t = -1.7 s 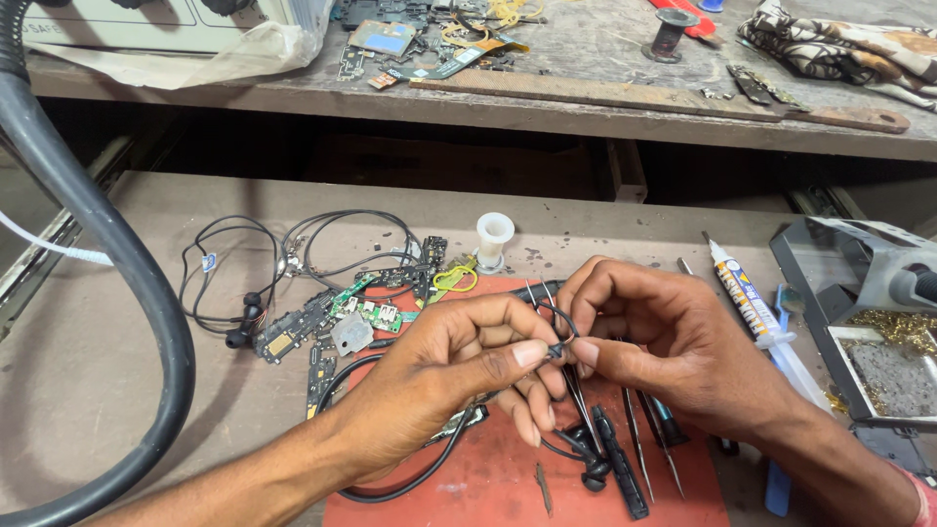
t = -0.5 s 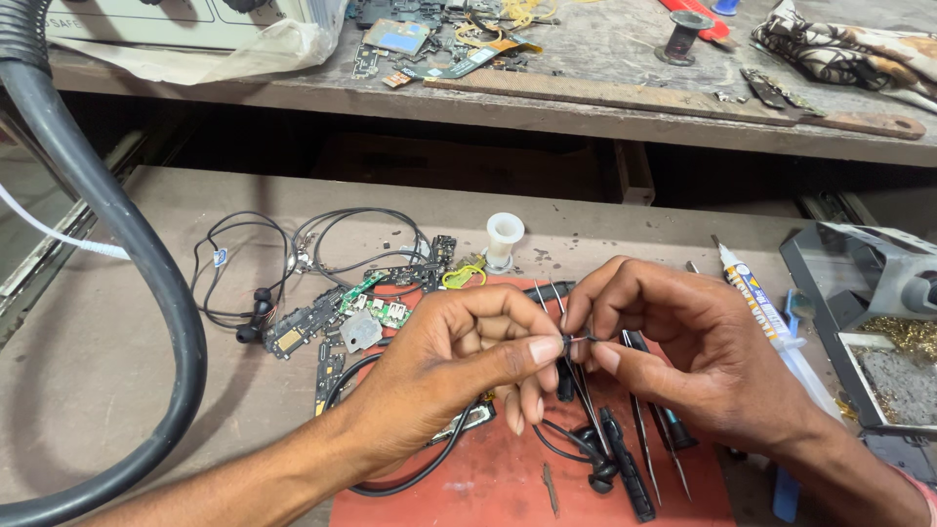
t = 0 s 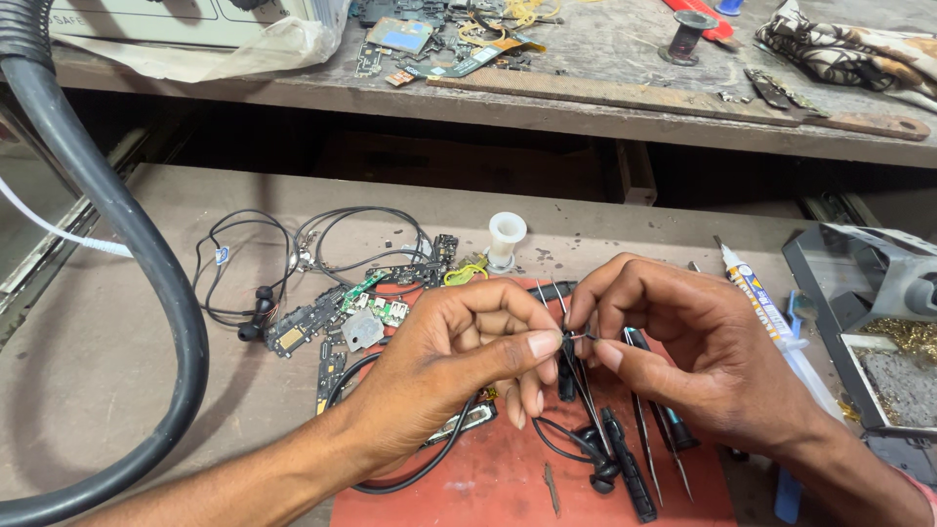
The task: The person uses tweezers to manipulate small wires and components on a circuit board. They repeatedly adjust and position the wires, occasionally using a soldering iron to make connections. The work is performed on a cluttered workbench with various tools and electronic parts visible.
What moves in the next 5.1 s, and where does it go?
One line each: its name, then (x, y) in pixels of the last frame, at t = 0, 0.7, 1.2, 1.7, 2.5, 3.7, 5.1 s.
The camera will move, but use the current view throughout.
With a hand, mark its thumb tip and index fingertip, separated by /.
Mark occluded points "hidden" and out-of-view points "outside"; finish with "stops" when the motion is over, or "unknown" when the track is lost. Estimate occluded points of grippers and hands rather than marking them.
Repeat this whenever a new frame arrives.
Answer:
left hand: (542, 338)/(552, 348) (545, 340)/(554, 351) (544, 342)/(554, 352) (546, 349)/(556, 360) (556, 358)/(562, 363) (538, 337)/(554, 331) (550, 352)/(555, 355)
right hand: (604, 352)/(612, 355) (619, 312)/(611, 329) (619, 311)/(605, 334) (623, 306)/(610, 328) (605, 321)/(582, 313) (598, 336)/(582, 330) (584, 370)/(578, 354)

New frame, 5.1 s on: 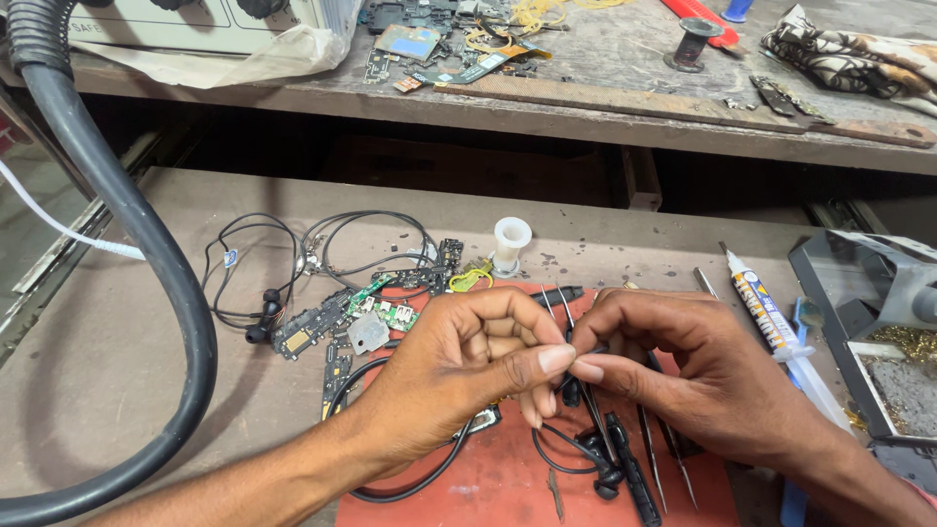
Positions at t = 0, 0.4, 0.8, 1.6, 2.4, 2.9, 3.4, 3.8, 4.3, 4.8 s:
black neckband earphone with thin wire: (571, 360) (569, 353) (565, 364) (566, 400) (559, 410) (565, 420) (590, 468) stops
black wired earbud pair with blue-white tag: (252, 280) (252, 280) (252, 280) (232, 227) (225, 234) (304, 277) (478, 338) (607, 330) (623, 301) (607, 315)
left hand: (554, 356)/(560, 360) (549, 341)/(557, 354) (562, 362)/(547, 366) (239, 310)/(268, 242) (250, 305)/(249, 263) (310, 303)/(282, 219) (462, 359)/(460, 241) (592, 391)/(597, 294) (613, 348)/(601, 311) (620, 301)/(626, 272)
right hand: (588, 374)/(583, 359) (588, 370)/(582, 355) (590, 373)/(580, 364) (590, 346)/(583, 346) (588, 350)/(581, 347) (592, 359)/(580, 341) (610, 367)/(556, 342) (634, 355)/(586, 308) (636, 311)/(605, 303) (612, 347)/(589, 353)

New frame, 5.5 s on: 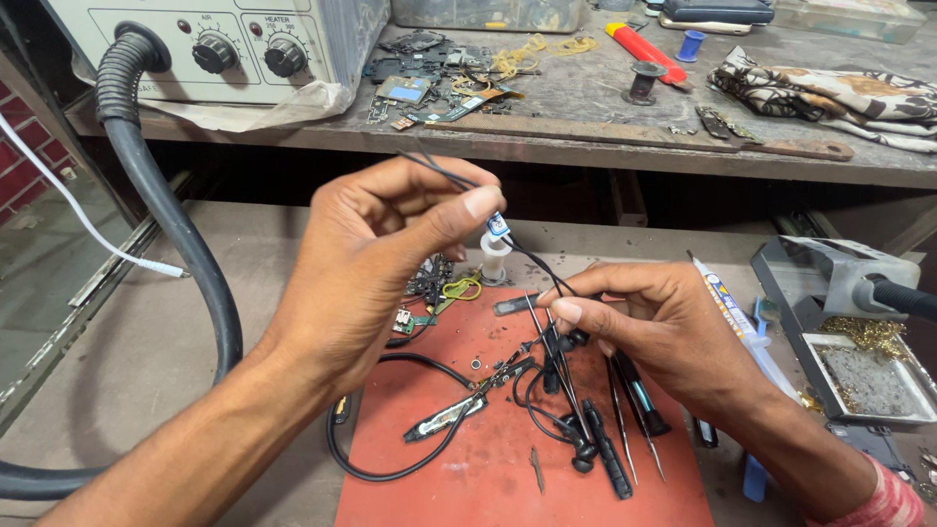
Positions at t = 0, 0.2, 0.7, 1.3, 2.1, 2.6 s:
black wired earbud pair with blue-white tag: (533, 259) (531, 258) (559, 274) (569, 276) (577, 288) (591, 289)
left hand: (481, 203)/(491, 194) (458, 187)/(478, 170) (545, 287)/(572, 270) (579, 340)/(582, 325) (588, 349)/(579, 345) (593, 362)/(587, 331)
right hand: (564, 312)/(547, 308) (570, 302)/(553, 292) (610, 308)/(576, 289) (585, 307)/(557, 277) (579, 322)/(561, 290) (613, 284)/(592, 271)

